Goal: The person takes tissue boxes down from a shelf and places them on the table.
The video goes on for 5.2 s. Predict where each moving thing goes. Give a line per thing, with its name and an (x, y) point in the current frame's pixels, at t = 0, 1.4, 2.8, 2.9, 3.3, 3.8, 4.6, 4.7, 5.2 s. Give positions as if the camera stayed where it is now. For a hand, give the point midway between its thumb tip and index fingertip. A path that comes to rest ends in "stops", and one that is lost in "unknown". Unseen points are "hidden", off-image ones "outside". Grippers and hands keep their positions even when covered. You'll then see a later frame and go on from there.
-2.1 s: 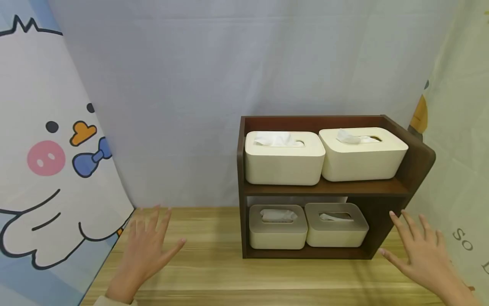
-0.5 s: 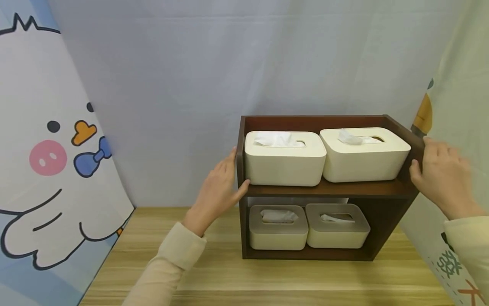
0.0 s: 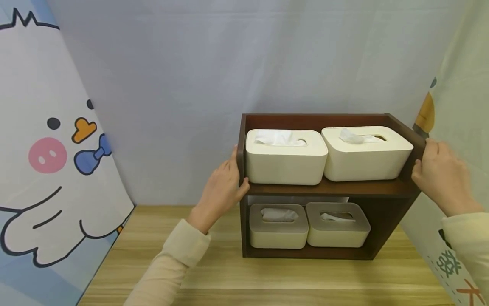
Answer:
brown wooden two-tier shelf: (327, 187) (302, 180) (280, 173) stops
cream tissue box: (286, 156) (267, 151) (243, 147) stops
cream tissue box: (365, 153) (339, 147) (312, 142) stops
left hand: (239, 161) (225, 157) (205, 152) (206, 149) (219, 132) (240, 128) (249, 140) stops
right hand: (412, 152) (377, 145) (346, 133) (346, 132) (342, 128) stops

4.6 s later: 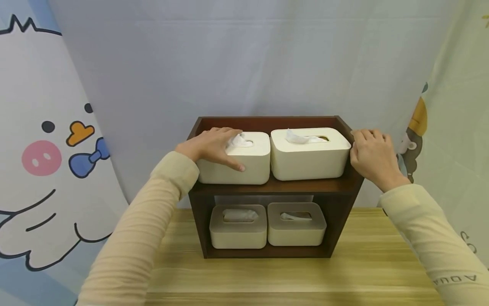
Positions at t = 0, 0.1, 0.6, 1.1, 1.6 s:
cream tissue box: (232, 157) (232, 157) (232, 157) (234, 156) (231, 142)
left hand: (240, 149) (241, 150) (241, 152) (243, 152) (241, 139)

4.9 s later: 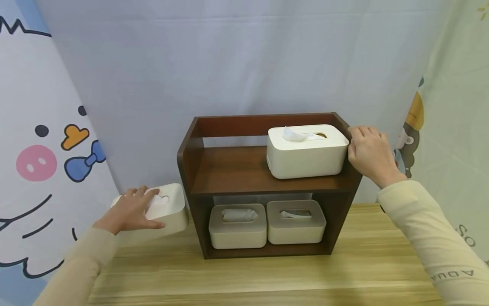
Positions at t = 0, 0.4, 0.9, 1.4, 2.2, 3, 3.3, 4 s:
cream tissue box: (151, 212) (155, 233) (159, 243) (164, 247) (162, 243) (163, 236) stops
left hand: (164, 204) (169, 221) (173, 231) (177, 236) (173, 234) (170, 226) (166, 213) (162, 166)

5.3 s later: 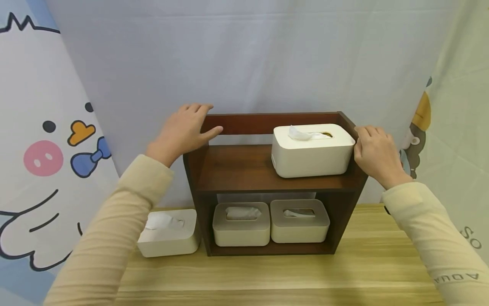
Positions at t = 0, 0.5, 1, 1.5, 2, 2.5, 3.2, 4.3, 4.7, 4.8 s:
cream tissue box: (313, 150) (313, 150) (313, 150) (313, 150) (312, 150) (311, 151) (308, 152) (307, 154) (300, 147) (297, 145)
left hand: (216, 121) (251, 128) (279, 137) (293, 142) (297, 144) (296, 146) (299, 147) (300, 148) (294, 143) (292, 142)

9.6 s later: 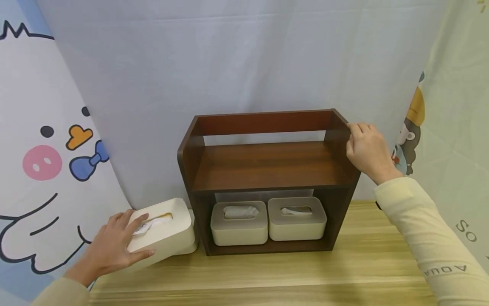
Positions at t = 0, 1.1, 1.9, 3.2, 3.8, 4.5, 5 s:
cream tissue box: (154, 235) (163, 271) (159, 275) (155, 273) stops
left hand: (155, 228) (165, 264) (162, 267) (190, 257) (223, 248) (237, 218) (238, 206)

